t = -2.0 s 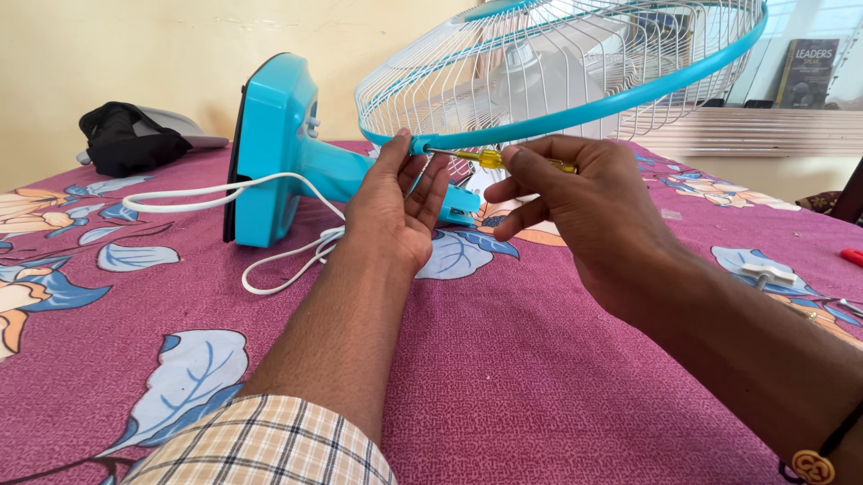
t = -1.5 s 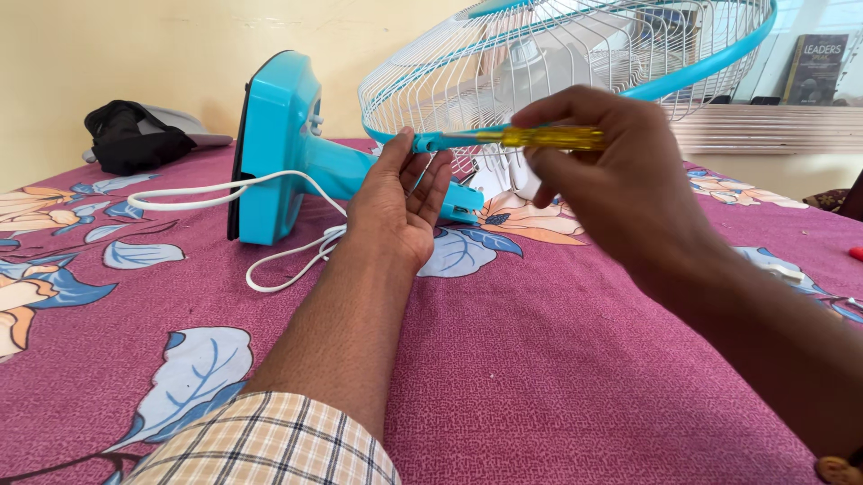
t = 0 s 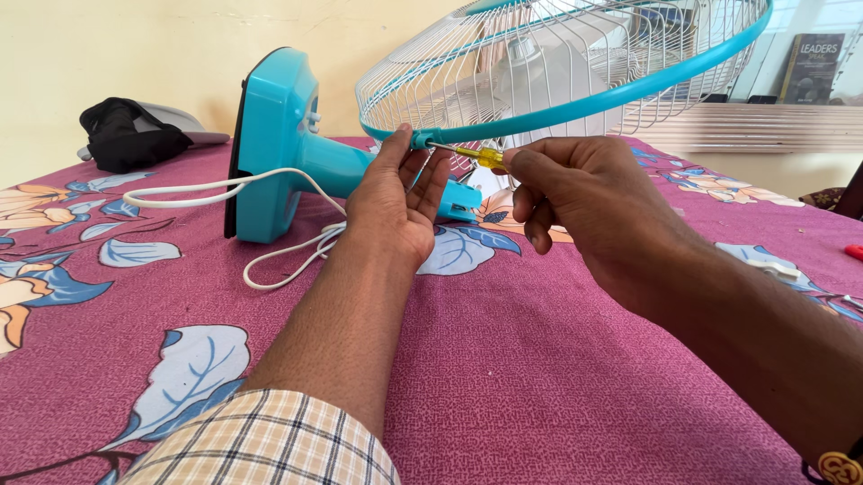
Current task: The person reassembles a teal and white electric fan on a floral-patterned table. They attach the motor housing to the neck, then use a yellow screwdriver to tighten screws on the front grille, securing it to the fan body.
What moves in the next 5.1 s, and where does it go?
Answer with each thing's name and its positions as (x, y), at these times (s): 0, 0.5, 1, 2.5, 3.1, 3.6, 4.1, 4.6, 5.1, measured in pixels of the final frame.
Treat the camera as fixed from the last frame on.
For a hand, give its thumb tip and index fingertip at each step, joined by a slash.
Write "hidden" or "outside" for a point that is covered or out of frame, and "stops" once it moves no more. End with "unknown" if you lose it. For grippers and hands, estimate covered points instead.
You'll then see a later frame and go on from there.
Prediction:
right hand: (514, 158)/(500, 191) (514, 156)/(497, 130) (528, 138)/(511, 173) (509, 171)/(501, 142) (519, 169)/(499, 161) (527, 159)/(501, 189) (521, 151)/(519, 175) (514, 159)/(512, 141) (543, 131)/(519, 158)

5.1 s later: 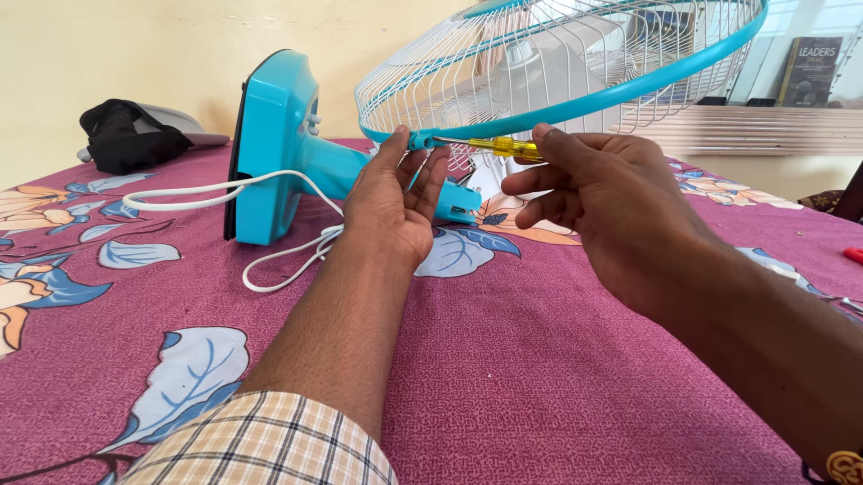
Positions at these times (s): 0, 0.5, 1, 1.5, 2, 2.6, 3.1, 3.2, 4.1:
right hand: (545, 132)/(521, 159) (542, 136)/(515, 167) (529, 146)/(508, 167) (517, 158)/(503, 177) (522, 161)/(511, 132) (537, 142)/(518, 172) (526, 148)/(511, 174) (517, 152)/(508, 158) (535, 141)/(518, 169)

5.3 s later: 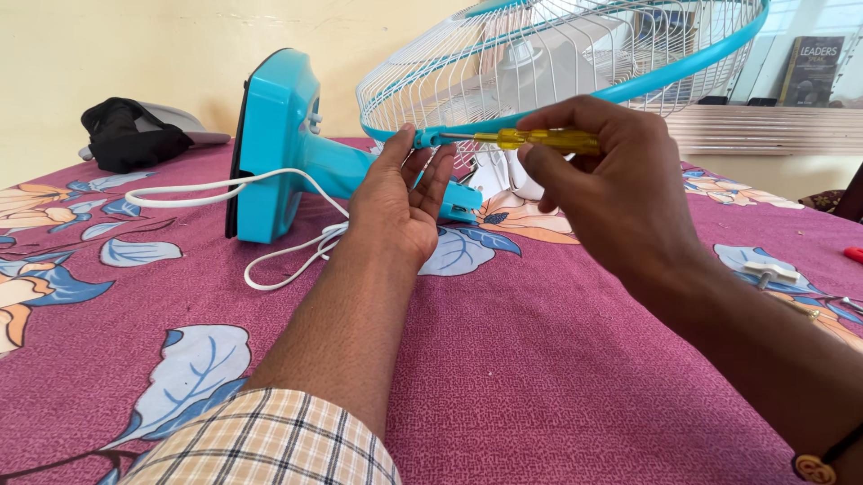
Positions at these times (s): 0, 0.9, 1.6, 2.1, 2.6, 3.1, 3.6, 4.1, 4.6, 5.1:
yellow-handled screwdriver: (518, 139) (507, 158) (523, 142) (513, 150) (511, 154) (510, 154) (509, 157) (509, 162) (507, 159) (507, 147)
right hand: (527, 155)/(529, 137) (532, 144)/(512, 177) (536, 153)/(525, 131) (532, 158)/(519, 166) (534, 150)/(517, 173) (532, 151)/(515, 173) (532, 156)/(516, 181) (529, 162)/(513, 185) (526, 162)/(513, 173) (519, 157)/(507, 127)

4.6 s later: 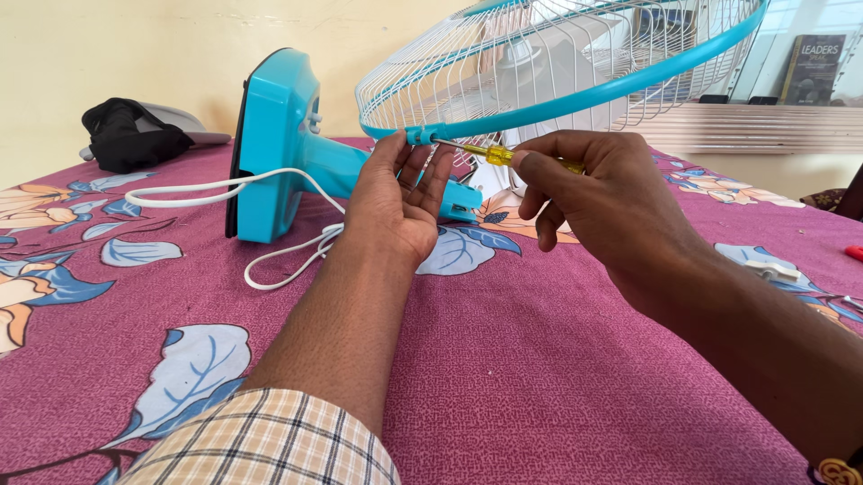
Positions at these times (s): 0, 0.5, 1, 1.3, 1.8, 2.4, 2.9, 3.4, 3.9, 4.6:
yellow-handled screwdriver: (506, 158) (506, 146) (512, 145) (523, 148) (511, 156) (506, 148) (518, 144) (515, 148) stops
right hand: (525, 160)/(512, 172) (517, 155)/(505, 125) (524, 164)/(517, 134) (549, 136)/(530, 169) (540, 141)/(519, 175) (515, 164)/(511, 140) (531, 161)/(526, 145) (543, 135)/(525, 160) stops

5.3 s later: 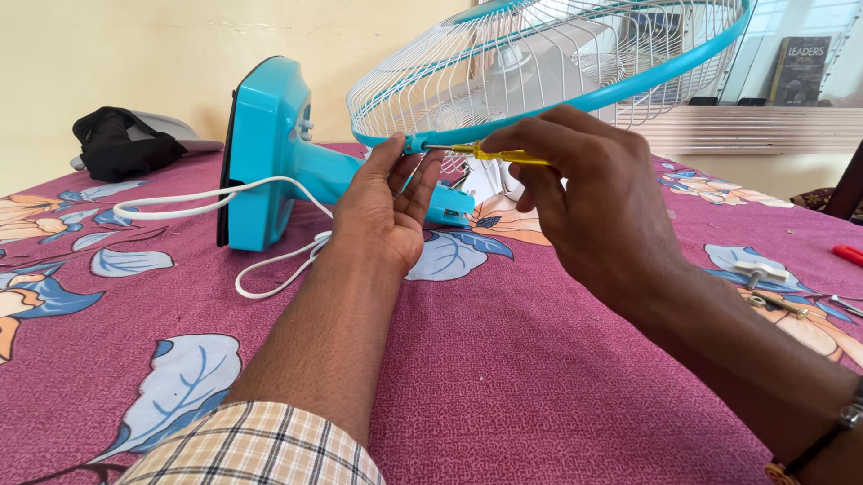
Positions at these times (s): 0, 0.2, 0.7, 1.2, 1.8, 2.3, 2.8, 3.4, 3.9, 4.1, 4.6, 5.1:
right hand: (516, 160)/(489, 138) (518, 162)/(510, 135) (529, 142)/(510, 163) (526, 145)/(509, 167) (515, 157)/(506, 151) (523, 157)/(516, 150) (528, 142)/(512, 167) (526, 148)/(507, 166) (524, 149)/(506, 166) (520, 145)/(505, 164) (515, 168)/(510, 152) (521, 144)/(512, 154)

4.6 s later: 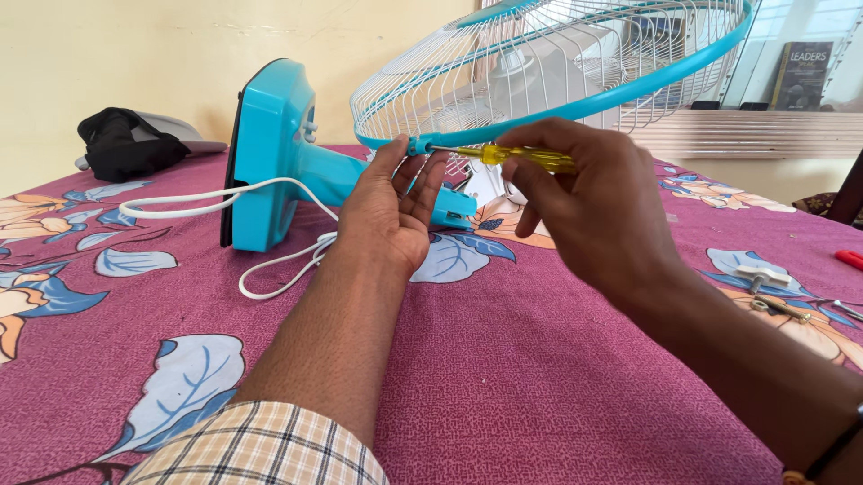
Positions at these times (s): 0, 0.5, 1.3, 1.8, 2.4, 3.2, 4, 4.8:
right hand: (514, 171)/(510, 154) (521, 147)/(512, 156) (517, 154)/(504, 168) (514, 165)/(501, 138) (525, 150)/(513, 177) (515, 156)/(505, 135) (519, 152)/(506, 180) (518, 156)/(515, 151)

